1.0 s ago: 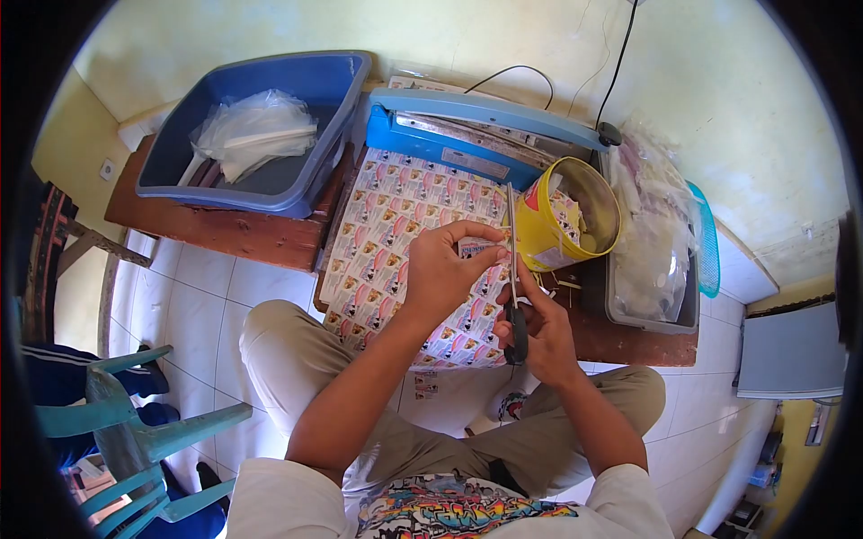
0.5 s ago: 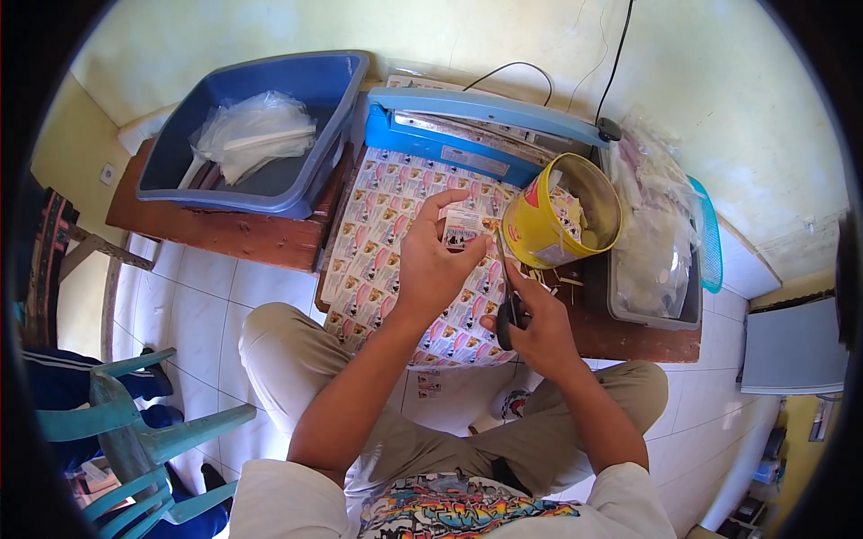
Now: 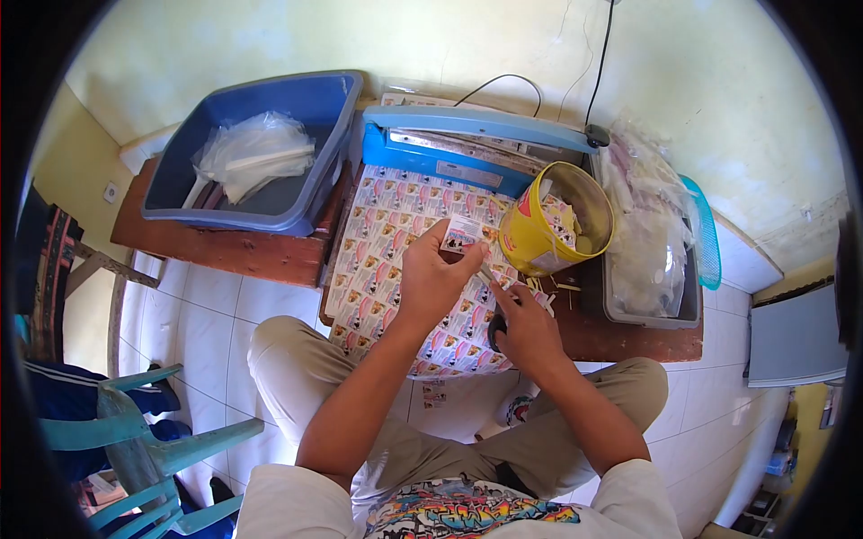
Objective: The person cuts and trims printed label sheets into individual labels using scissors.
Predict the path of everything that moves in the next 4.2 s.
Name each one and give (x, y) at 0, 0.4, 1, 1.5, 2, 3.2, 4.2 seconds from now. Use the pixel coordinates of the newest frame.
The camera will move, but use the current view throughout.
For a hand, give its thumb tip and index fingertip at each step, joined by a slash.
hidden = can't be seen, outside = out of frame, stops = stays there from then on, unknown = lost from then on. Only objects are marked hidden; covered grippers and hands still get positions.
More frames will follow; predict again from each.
black-handled scissors: (495, 299) (494, 306) (503, 319) (503, 319) (503, 319) (505, 296) (497, 303)
small stack of printed labels: (465, 236) (477, 246) (488, 260) (497, 251) (490, 258) (469, 226) (467, 219)
left hand: (486, 246)/(478, 237) (489, 260)/(479, 241) (485, 281)/(476, 248) (487, 265)/(484, 254) (483, 270)/(480, 259) (480, 252)/(466, 235) (474, 240)/(463, 230)
right hand: (502, 334)/(497, 283) (498, 330)/(496, 285) (505, 286)/(505, 277) (503, 279)/(514, 265) (499, 298)/(509, 279) (483, 326)/(503, 270) (474, 348)/(494, 266)

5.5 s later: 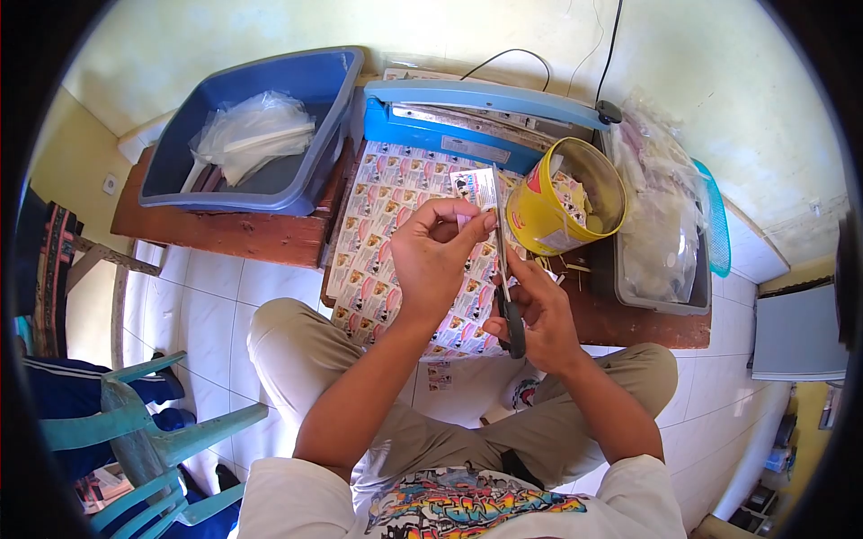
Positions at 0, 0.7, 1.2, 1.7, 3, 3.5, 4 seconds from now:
black-handled scissors: (506, 283) (505, 277) (505, 274) (508, 272) (516, 267) (511, 271) (510, 271)
small stack of printed labels: (476, 197) (476, 198) (479, 199) (484, 203) (495, 212) (488, 205) (487, 206)
left hand: (486, 220)/(473, 212) (488, 221)/(475, 213) (491, 223)/(478, 214) (498, 226)/(484, 217) (502, 235)/(491, 225) (499, 227)/(487, 218) (497, 225)/(487, 217)
right hand: (481, 328)/(504, 243) (481, 325)/(505, 242) (480, 323)/(506, 240) (483, 319)/(509, 239) (489, 312)/(516, 236) (486, 317)/(512, 237) (483, 317)/(511, 238)

